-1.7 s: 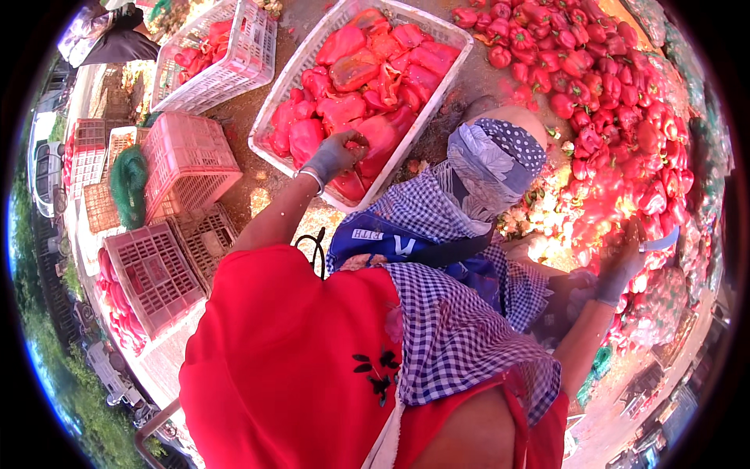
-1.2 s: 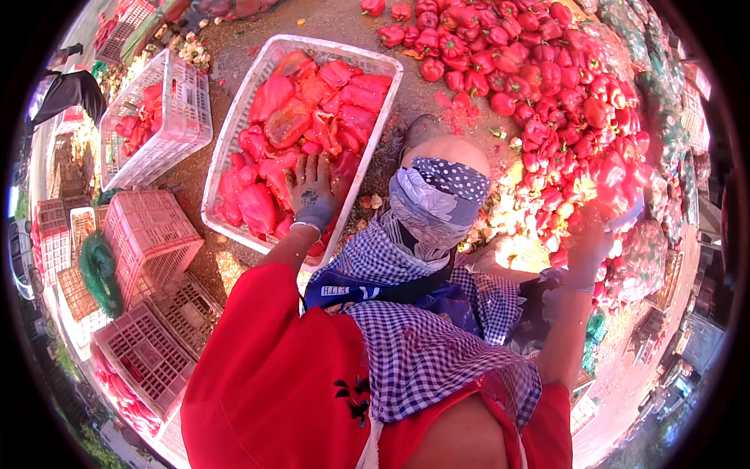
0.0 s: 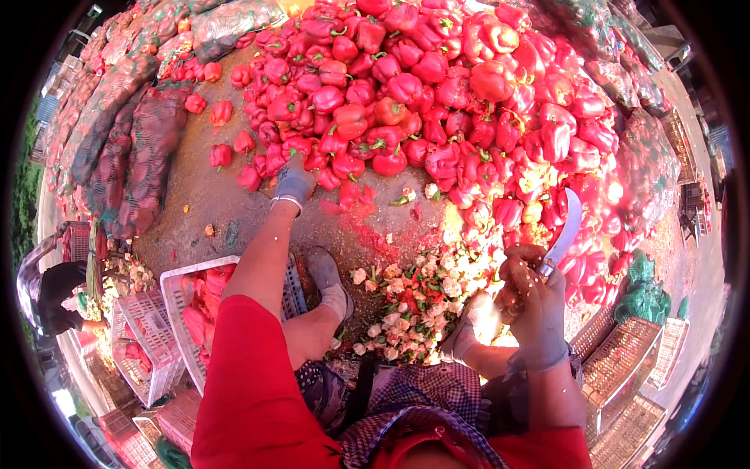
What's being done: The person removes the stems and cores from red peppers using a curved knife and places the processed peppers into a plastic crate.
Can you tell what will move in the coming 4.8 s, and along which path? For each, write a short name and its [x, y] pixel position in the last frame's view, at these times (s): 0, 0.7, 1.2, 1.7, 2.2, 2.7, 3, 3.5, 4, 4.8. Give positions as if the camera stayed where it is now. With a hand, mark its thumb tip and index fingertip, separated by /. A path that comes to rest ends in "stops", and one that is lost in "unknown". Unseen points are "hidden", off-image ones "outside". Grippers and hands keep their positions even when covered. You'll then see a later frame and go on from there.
curved knife: [565, 234] [557, 245] [478, 249] [468, 263] [457, 265] [435, 265] [427, 281] [487, 252] [532, 253] [506, 262]
large red bell pepper: [299, 150] [333, 158] [399, 189] [426, 249] [420, 247] [414, 227] [383, 211] [452, 260] [448, 258] [466, 255]
left hand: [318, 169]/[304, 153] [340, 163]/[318, 159] [403, 210]/[387, 173] [430, 269]/[410, 233] [426, 264]/[406, 234] [417, 243]/[393, 204] [380, 220]/[363, 202] [442, 276]/[434, 254] [392, 264]/[406, 232] [442, 289]/[439, 240]
right hand: [519, 260]/[514, 255] [506, 271]/[507, 271] [446, 290]/[451, 275] [442, 299]/[449, 287] [436, 295]/[440, 288] [431, 302]/[438, 292] [427, 321]/[429, 302] [445, 295]/[464, 259] [467, 301]/[471, 289] [457, 277]/[450, 282]

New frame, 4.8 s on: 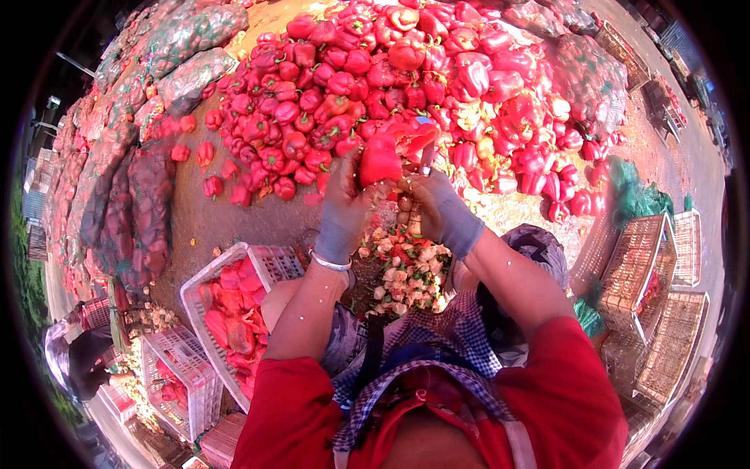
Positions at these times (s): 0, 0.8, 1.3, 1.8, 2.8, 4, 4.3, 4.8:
curved knife: [429, 150] [424, 144] [426, 145] [437, 144] [447, 133] [453, 129] [461, 131] [466, 115]
large red bell pepper: [391, 150] [369, 139] [373, 139] [387, 140] [350, 127] [400, 148] [346, 124] [206, 273]
left hand: [384, 181]/[371, 148] [350, 169]/[346, 139] [364, 167]/[351, 141] [380, 168]/[367, 143] [342, 155]/[337, 132] [383, 188]/[377, 156] [336, 154]/[331, 136] [201, 292]/[204, 277]
right hand: [394, 171]/[394, 181] [388, 179]/[389, 176] [385, 186]/[391, 173] [398, 178]/[400, 180] [418, 163]/[427, 154] [425, 165]/[423, 166] [437, 162]/[442, 169] [445, 153]/[438, 154]

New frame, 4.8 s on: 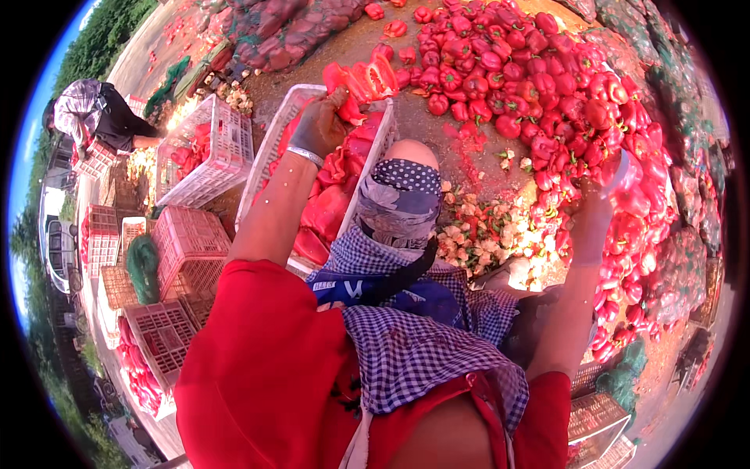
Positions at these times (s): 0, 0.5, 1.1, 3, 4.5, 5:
curved knife: [618, 176] [612, 173] [615, 189] [592, 194] [611, 170] [625, 200]
large red bell pepper: [360, 82] [257, 186] [277, 220] hidden hidden hidden
left hand: [345, 88]/[355, 83] [260, 200]/[247, 189] [307, 256]/[309, 232] [406, 234]/[396, 214] [439, 94]/[438, 83] [517, 122]/[516, 100]
right hand: [587, 183]/[581, 181] [585, 176]/[578, 176] [593, 193]/[582, 188] [561, 192]/[554, 198] [581, 169]/[576, 170] [586, 196]/[585, 199]

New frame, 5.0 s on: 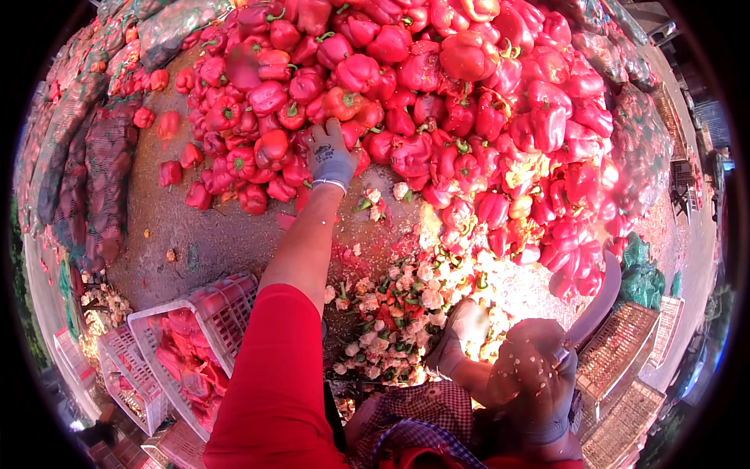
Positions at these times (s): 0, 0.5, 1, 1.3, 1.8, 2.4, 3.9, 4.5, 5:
curved knife: [595, 305] [588, 305] [486, 299] [487, 294] [448, 349] [439, 329] [459, 368] [543, 346] [466, 368]
red bell pepper with green stem: [346, 135] [379, 308] outside outside outside outside outside outside outside
left hand: [354, 149]/[334, 122] [354, 201]/[347, 161] [394, 381]/[376, 313] [404, 383]/[355, 305] [410, 392]/[331, 311] [386, 365]/[349, 293] [397, 392]/[385, 357] [364, 417]/[383, 354] [387, 349]/[372, 314]
right hand: [515, 345]/[515, 336] [517, 349]/[514, 326] [428, 364]/[432, 300] [415, 355]/[428, 296] [427, 378]/[434, 355] [429, 361]/[437, 344] [422, 411]/[428, 369] [446, 403]/[456, 364] [414, 406]/[420, 378]

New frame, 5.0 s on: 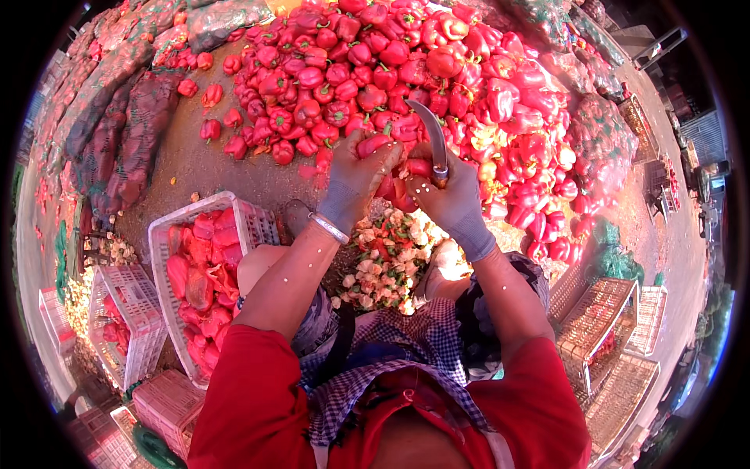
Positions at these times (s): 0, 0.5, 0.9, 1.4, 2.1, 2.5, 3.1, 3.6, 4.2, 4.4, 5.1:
curved knife: [435, 138] [510, 126] [473, 127] [467, 119] [401, 28] [372, 151] [412, 148] [437, 131] [447, 130] [445, 129] [405, 154]
red bell pepper with green stem: [390, 168] [338, 144] [378, 178] [376, 168] [344, 152] [366, 186] [400, 183] [391, 192] [397, 194] [393, 188] [388, 187]
red pepper half: hidden [432, 151] [411, 164] [419, 162] [209, 253] hidden hidden hidden hidden hidden hidden
left hand: [395, 146]/[387, 136] [339, 119]/[336, 116] [393, 161]/[387, 145] [398, 161]/[385, 143] [342, 128]/[344, 120] [381, 176]/[374, 145] [406, 203]/[418, 164] [393, 207]/[405, 182] [396, 211]/[412, 192] [396, 181]/[403, 172] [400, 200]/[407, 163]
right hand: [411, 180]/[413, 156] [455, 151]/[463, 134] [429, 162]/[438, 144] [441, 137]/[437, 142] [356, 104]/[355, 87] [382, 180]/[372, 137] [407, 190]/[403, 166] [417, 184]/[417, 166] [435, 161]/[451, 136] [430, 165]/[442, 149] [406, 189]/[406, 182]

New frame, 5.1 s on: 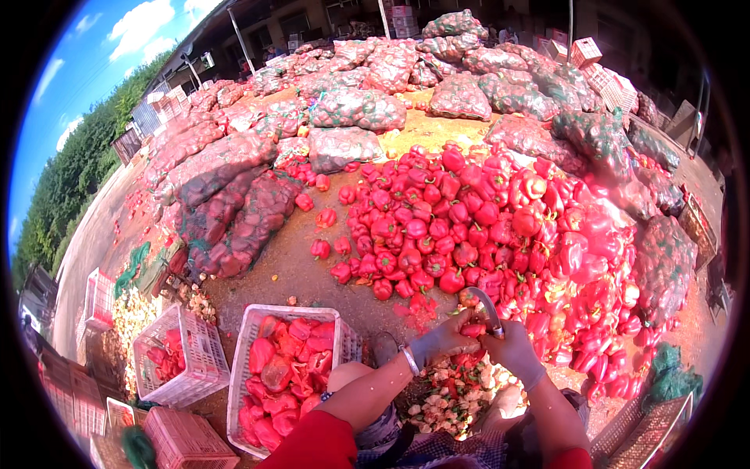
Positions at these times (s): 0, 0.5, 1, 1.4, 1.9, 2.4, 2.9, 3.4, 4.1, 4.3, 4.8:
curved knife: [490, 310] [525, 288] [548, 276] [529, 273] [508, 278] [509, 278] [514, 285] [514, 283] [531, 278] [546, 280] [575, 284]
red bell pepper with green stem: [472, 334] [450, 312] [273, 378] [249, 382] [286, 369] hidden hidden hidden hidden hidden hidden
left hand: [480, 346]/[490, 317] [448, 301]/[443, 283] [263, 367]/[263, 362] [257, 382]/[243, 375] [299, 357]/[289, 347] [313, 357]/[301, 344] [333, 367]/[325, 345] [316, 371]/[312, 361] [334, 365]/[319, 347] [330, 364]/[317, 347] [385, 301]/[376, 293]
right hand: [486, 337]/[487, 332] [515, 319]/[512, 313] [537, 305]/[538, 298] [519, 302]/[521, 298] [497, 304]/[499, 300] [495, 307]/[496, 301] [499, 313]/[501, 308] [497, 314]/[498, 309] [505, 306]/[506, 304] [518, 305]/[518, 303] [544, 307]/[542, 306]

